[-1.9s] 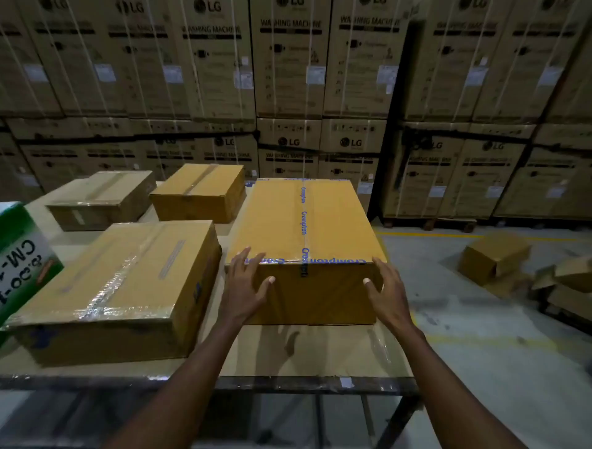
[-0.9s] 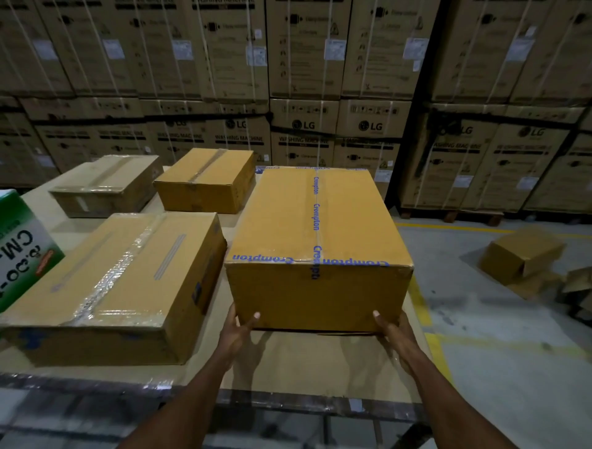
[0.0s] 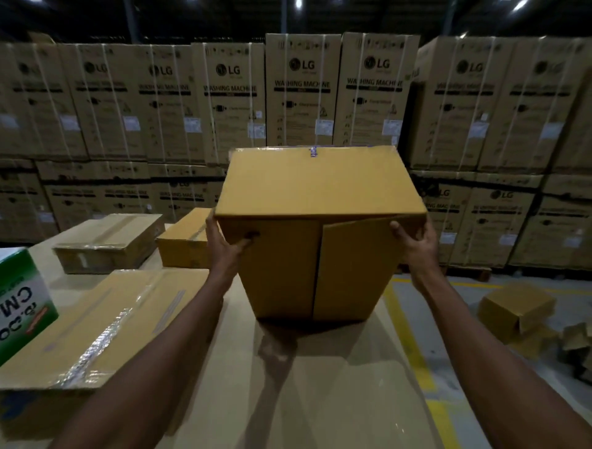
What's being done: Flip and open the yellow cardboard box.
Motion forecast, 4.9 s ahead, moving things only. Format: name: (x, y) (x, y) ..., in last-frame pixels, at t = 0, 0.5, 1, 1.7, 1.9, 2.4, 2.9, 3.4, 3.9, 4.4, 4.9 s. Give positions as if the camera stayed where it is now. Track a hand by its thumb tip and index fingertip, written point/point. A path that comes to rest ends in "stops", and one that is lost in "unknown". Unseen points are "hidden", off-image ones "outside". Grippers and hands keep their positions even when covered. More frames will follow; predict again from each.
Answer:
large yellow cardboard box with blue-lettered tape: (319, 231) (320, 273) (320, 274) (321, 258) (319, 263) (318, 307) (322, 319) (352, 351) (363, 365) (364, 370) (366, 373)
left hand: (258, 236)/(224, 210) (256, 214)/(221, 191) (267, 295)/(231, 276) (262, 316)/(244, 300) (259, 307)/(243, 289) (254, 307)/(243, 296) (253, 320)/(242, 313) (266, 360)/(245, 353) (269, 373)/(246, 363) (270, 379)/(248, 368) (271, 380)/(251, 368)
right hand: (391, 221)/(412, 204) (400, 199)/(414, 187) (372, 299)/(398, 285) (375, 315)/(392, 309) (379, 307)/(394, 301) (387, 308)/(395, 302) (398, 330)/(404, 322) (446, 370)/(447, 356) (466, 389)/(461, 369) (468, 392)/(469, 375) (470, 393)/(469, 377)

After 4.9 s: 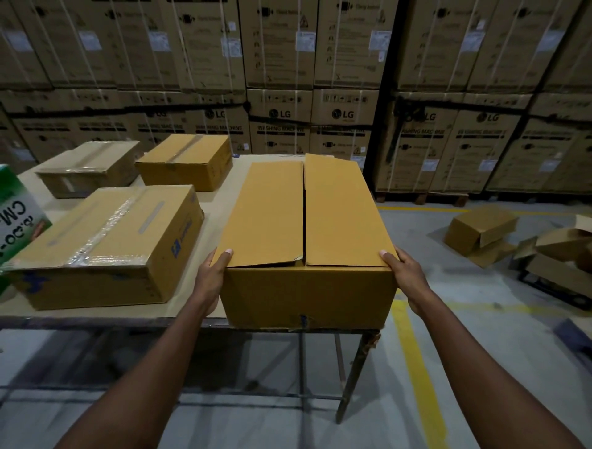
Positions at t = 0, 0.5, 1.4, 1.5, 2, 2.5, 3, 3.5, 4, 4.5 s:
large yellow cardboard box with blue-lettered tape: (306, 243) (307, 243) (315, 246) (315, 245) (314, 243) (315, 247) (312, 249) (303, 252) stops
left hand: (229, 247)/(219, 247) (228, 247)/(220, 246) (276, 259)/(257, 224) (270, 252)/(251, 222) (189, 244)/(191, 245) (200, 264)/(212, 269) (257, 214)/(263, 209) (316, 207)/(327, 200) (415, 226)/(416, 215) (363, 225)/(361, 221)
right hand: (383, 251)/(389, 245) (383, 250)/(388, 244) (280, 192)/(301, 193) (284, 185)/(297, 188) (191, 214)/(194, 208) (196, 248)/(215, 251) (285, 202)/(288, 201) (318, 182)/(321, 176) (406, 188)/(427, 180) (383, 219)/(393, 219)

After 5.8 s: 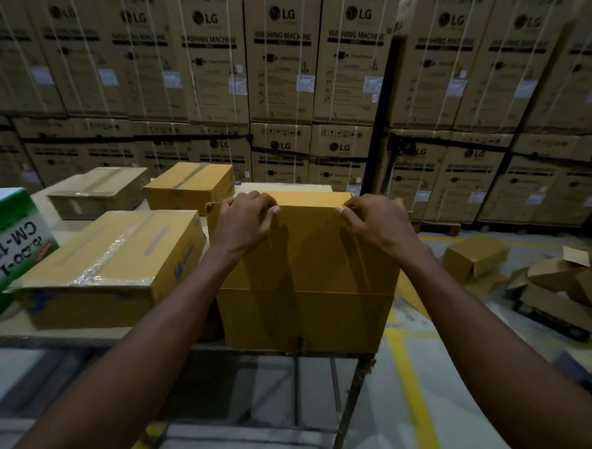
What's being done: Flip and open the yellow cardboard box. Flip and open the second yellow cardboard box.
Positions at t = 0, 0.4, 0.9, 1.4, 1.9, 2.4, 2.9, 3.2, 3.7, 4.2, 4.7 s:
large yellow cardboard box with blue-lettered tape: (303, 270) (300, 271) (307, 276) (305, 284) (305, 284) (304, 269) stops
left hand: (276, 208)/(274, 202) (268, 271)/(247, 299) (274, 334)/(268, 326) (289, 247)/(285, 247) (282, 233)/(279, 222) (283, 186)/(279, 163) (278, 201)/(277, 185) (281, 202)/(277, 190) (284, 201)/(280, 191) (280, 236)/(276, 224) (216, 269)/(215, 257)
right hand: (341, 205)/(345, 206) (332, 273)/(346, 295) (318, 339)/(328, 333) (319, 253)/(322, 247) (315, 240)/(321, 223) (313, 190)/(318, 166) (316, 198)/(320, 182) (317, 202)/(320, 190) (318, 206)/(323, 192) (324, 233)/(330, 221) (278, 254)/(280, 243)

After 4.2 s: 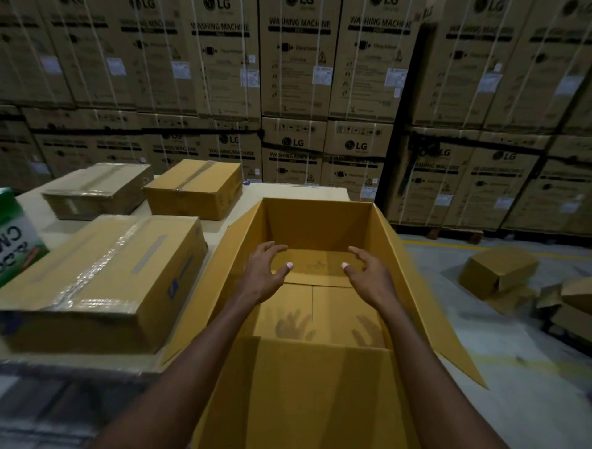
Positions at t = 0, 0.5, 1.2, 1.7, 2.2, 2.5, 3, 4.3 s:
tan-yellow cardboard box with clear tape and blue logo: (104, 280) (104, 280) (104, 280) (104, 280) (127, 283) (132, 283) (126, 240) (104, 258)
left hand: (290, 263)/(285, 247) (206, 311)/(207, 294) outside (24, 295)/(26, 277) (8, 304)/outside (11, 322)/(4, 314) outside outside
right hand: (344, 262)/(351, 245) (286, 296)/(289, 280) (61, 348)/(74, 328) (113, 292)/(132, 276) (110, 299)/(138, 294) (90, 315)/(142, 310) (113, 244)/(143, 233) (88, 214)/(128, 198)

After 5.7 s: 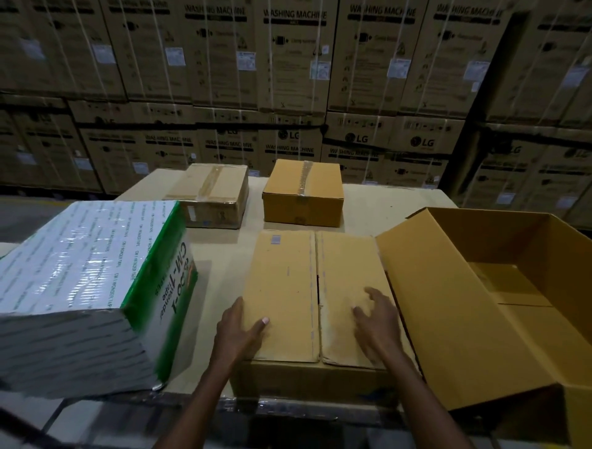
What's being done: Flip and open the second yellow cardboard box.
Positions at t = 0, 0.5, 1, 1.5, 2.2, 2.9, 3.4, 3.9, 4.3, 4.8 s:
tan-yellow cardboard box with clear tape and blue logo: (319, 313) (320, 316) (298, 320) (300, 320) (309, 317) (313, 314) (312, 310) (314, 313) stops
left hand: (268, 318)/(241, 299) (270, 356)/(235, 323) (206, 340)/(225, 342) (205, 347)/(223, 350) (314, 352)/(319, 350) (419, 315)/(420, 290) (363, 334)/(362, 314) (295, 310)/(291, 302) (295, 312)/(291, 296) (298, 279)/(300, 267)
right hand: (353, 307)/(365, 290) (293, 287)/(304, 283) (205, 338)/(206, 318) (207, 342)/(205, 321) (317, 336)/(315, 321) (418, 278)/(418, 273) (445, 331)/(460, 332) (339, 316)/(342, 306) (336, 312)/(341, 301) (353, 277)/(354, 271)

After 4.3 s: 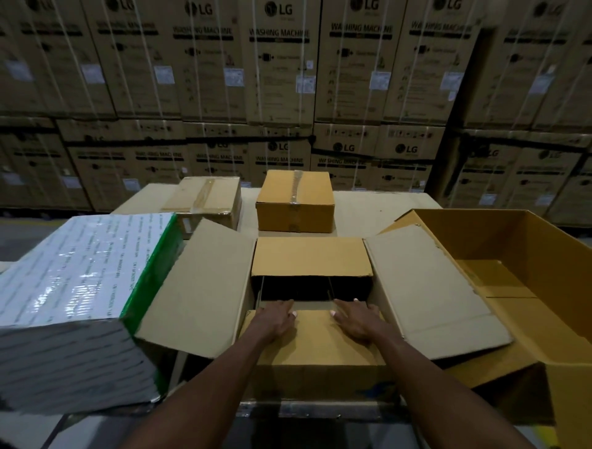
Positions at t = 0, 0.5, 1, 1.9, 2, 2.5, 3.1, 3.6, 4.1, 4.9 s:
tan-yellow cardboard box with clear tape and blue logo: (313, 315) (315, 315) (319, 321) (315, 333) (316, 329) (316, 329) (313, 302) (313, 303) (314, 307) (320, 332)
left hand: (294, 313)/(289, 299) (297, 278)/(297, 268) (312, 335)/(300, 351) (319, 369)/(317, 381) (318, 347)/(315, 359) (302, 300)/(294, 288) (293, 238)/(286, 214) (289, 247)/(285, 234) (283, 258)/(276, 247) (240, 343)/(230, 332)
right hand: (333, 311)/(338, 300) (348, 274)/(349, 269) (376, 331)/(376, 351) (344, 366)/(341, 352) (334, 344)/(333, 332) (328, 308)/(331, 286) (317, 243)/(322, 214) (321, 249)/(324, 234) (332, 255)/(338, 238) (407, 347)/(407, 323)

